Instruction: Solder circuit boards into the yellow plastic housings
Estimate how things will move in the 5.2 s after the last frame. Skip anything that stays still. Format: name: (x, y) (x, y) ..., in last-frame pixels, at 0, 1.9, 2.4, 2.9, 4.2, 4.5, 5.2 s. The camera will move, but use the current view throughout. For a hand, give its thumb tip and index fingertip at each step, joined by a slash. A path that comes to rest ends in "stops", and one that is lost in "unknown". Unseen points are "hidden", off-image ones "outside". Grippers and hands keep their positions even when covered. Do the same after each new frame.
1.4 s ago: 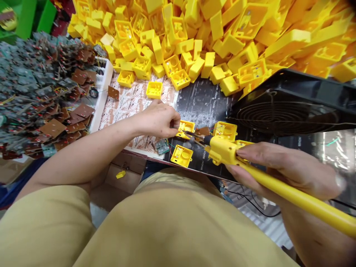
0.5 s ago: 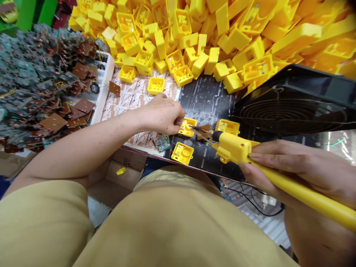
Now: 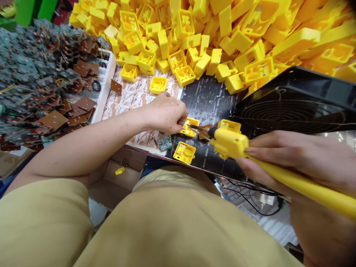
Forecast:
yellow soldering gun: (239, 151) (237, 149) (252, 148) (279, 142) (179, 88) (180, 89) (196, 115)
yellow plastic housing: (159, 85) (159, 85) (159, 85) hidden (173, 108) (172, 110) (175, 121)
left hand: (177, 125)/(177, 127) (183, 117)/(183, 123) (185, 116)/(184, 121) (183, 100)/(181, 104) (155, 119)/(156, 119) (155, 118)/(156, 119) (166, 113)/(168, 115)
right hand: (235, 157)/(247, 158) (228, 153)/(242, 160) (242, 159)/(259, 158) (245, 166)/(258, 131) (174, 113)/(167, 99) (171, 116)/(169, 104) unknown

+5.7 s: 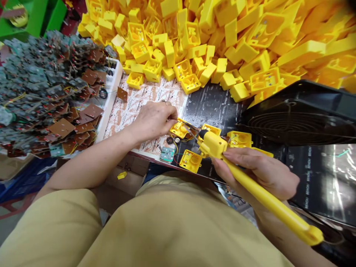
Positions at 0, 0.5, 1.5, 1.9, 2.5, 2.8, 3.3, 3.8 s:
yellow soldering gun: (221, 152) (228, 150) (232, 149) (223, 151) (231, 148) (235, 146) (236, 148) hidden
right hand: (213, 158)/(222, 161) (221, 160)/(222, 162) (222, 155)/(225, 160) (215, 155)/(229, 158) (228, 153)/(235, 158) (231, 151)/(243, 141) (233, 155)/(244, 154) unknown

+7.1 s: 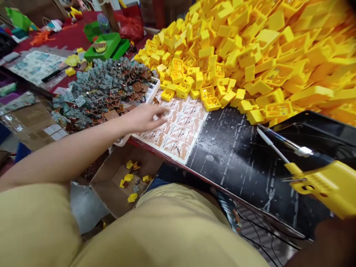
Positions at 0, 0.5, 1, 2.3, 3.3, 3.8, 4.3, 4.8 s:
yellow soldering gun: hidden hidden (316, 170) (261, 156) (243, 144) (262, 146) (242, 148) (240, 149)
yellow plastic housing: hidden (196, 84) (227, 158) stops
yellow plastic housing: hidden hidden (185, 118) (182, 119) (211, 152) stops
wired green and brown circuit boards: hidden hidden hidden hidden (161, 71) (212, 144) (204, 157) (199, 154)
left hand: (166, 121)/(168, 116) (201, 89)/(193, 83) (218, 172)/(224, 152) (203, 146)/(206, 122) (164, 75)/(159, 82) (204, 131)/(206, 144) (207, 156)/(210, 154) (196, 141)/(193, 145)

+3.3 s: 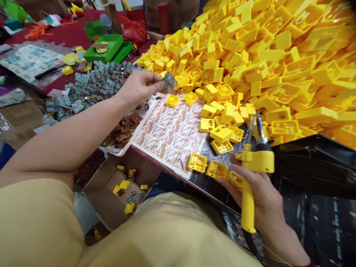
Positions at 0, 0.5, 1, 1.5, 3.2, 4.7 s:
yellow soldering gun: (253, 165) (279, 173) (257, 174) (257, 176) (255, 207) (281, 199)
yellow plastic housing: (197, 162) (197, 162) (197, 162) (197, 162) (211, 165) (211, 166)
wired green and brown circuit boards: (169, 82) (222, 164) (213, 178) (209, 177) hidden hidden
left hand: (171, 86)/(165, 92) (213, 149)/(214, 161) (218, 179)/(219, 173) (209, 166)/(202, 165) (197, 161)/(195, 160) (202, 156)/(201, 158)
right hand: (220, 176)/(229, 164) (233, 177)/(245, 171) (224, 186)/(228, 180) (211, 185)/(230, 184) (258, 220)/(264, 222) (289, 200)/(303, 192)

